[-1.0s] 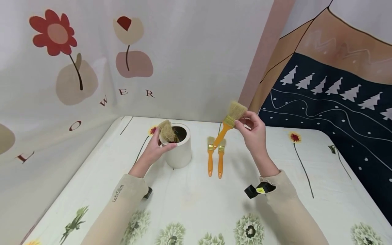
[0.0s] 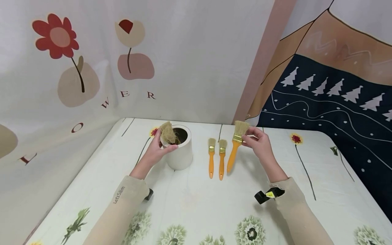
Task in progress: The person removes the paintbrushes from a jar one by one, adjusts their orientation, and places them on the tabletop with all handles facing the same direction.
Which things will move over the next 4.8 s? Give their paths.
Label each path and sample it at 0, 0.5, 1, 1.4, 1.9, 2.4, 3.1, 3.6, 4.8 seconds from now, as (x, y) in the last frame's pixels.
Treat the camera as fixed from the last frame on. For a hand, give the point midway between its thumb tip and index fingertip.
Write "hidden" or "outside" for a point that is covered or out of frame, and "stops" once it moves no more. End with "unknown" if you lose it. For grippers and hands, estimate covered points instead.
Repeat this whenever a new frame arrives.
wide orange-handled paintbrush: (236, 144) (235, 150) (233, 153) stops
right hand: (238, 134) (236, 139) (235, 142) (234, 144) (233, 145) (233, 146) (233, 146) (235, 144) (230, 134)

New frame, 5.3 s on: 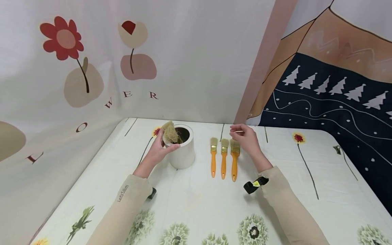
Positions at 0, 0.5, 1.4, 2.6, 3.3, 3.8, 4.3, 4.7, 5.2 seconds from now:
wide orange-handled paintbrush: hidden hidden (171, 134) (172, 135) (173, 136) (173, 136) (174, 133) (182, 129) (201, 114)
right hand: (226, 130) (217, 130) (184, 131) (171, 136) (173, 137) (174, 137) (174, 132) (181, 121) (206, 103)

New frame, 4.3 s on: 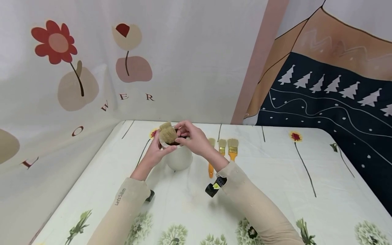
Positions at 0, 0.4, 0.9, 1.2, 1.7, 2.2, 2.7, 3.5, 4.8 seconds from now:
wide orange-handled paintbrush: (170, 135) (179, 130) (196, 115) (214, 113) (235, 118) (244, 131) (246, 145) (245, 155) (246, 155)
right hand: (171, 134) (177, 122) (201, 104) (220, 101) (241, 105) (249, 118) (249, 130) (244, 144) (243, 135)

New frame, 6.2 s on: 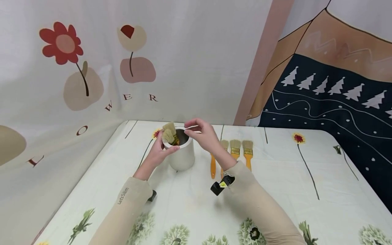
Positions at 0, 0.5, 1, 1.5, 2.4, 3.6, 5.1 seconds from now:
narrow orange-handled paintbrush: (168, 137) (168, 137) (168, 138) (169, 138) (174, 132) (242, 121) (260, 157)
right hand: (179, 128) (167, 137) (167, 140) (168, 141) (172, 128) (244, 107) (256, 147)

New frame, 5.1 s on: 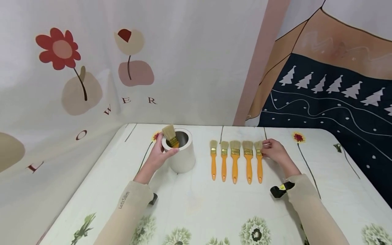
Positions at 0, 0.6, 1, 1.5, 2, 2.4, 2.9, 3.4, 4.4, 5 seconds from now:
wide orange-handled paintbrush: (173, 140) (173, 140) (173, 140) (173, 140) (173, 140) (173, 140) (173, 140) (172, 137) (181, 132) (230, 121)
right hand: (256, 147) (257, 149) (257, 147) (251, 135) (227, 127) (208, 126) (182, 128) (165, 128) (179, 116) (235, 102)

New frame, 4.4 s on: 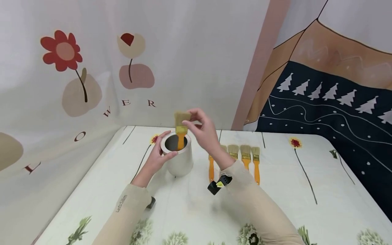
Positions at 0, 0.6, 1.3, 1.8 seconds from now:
wide orange-handled paintbrush: (181, 133) (231, 124) (270, 149) (267, 164)
right hand: (179, 118) (234, 106) (271, 132) (267, 152)

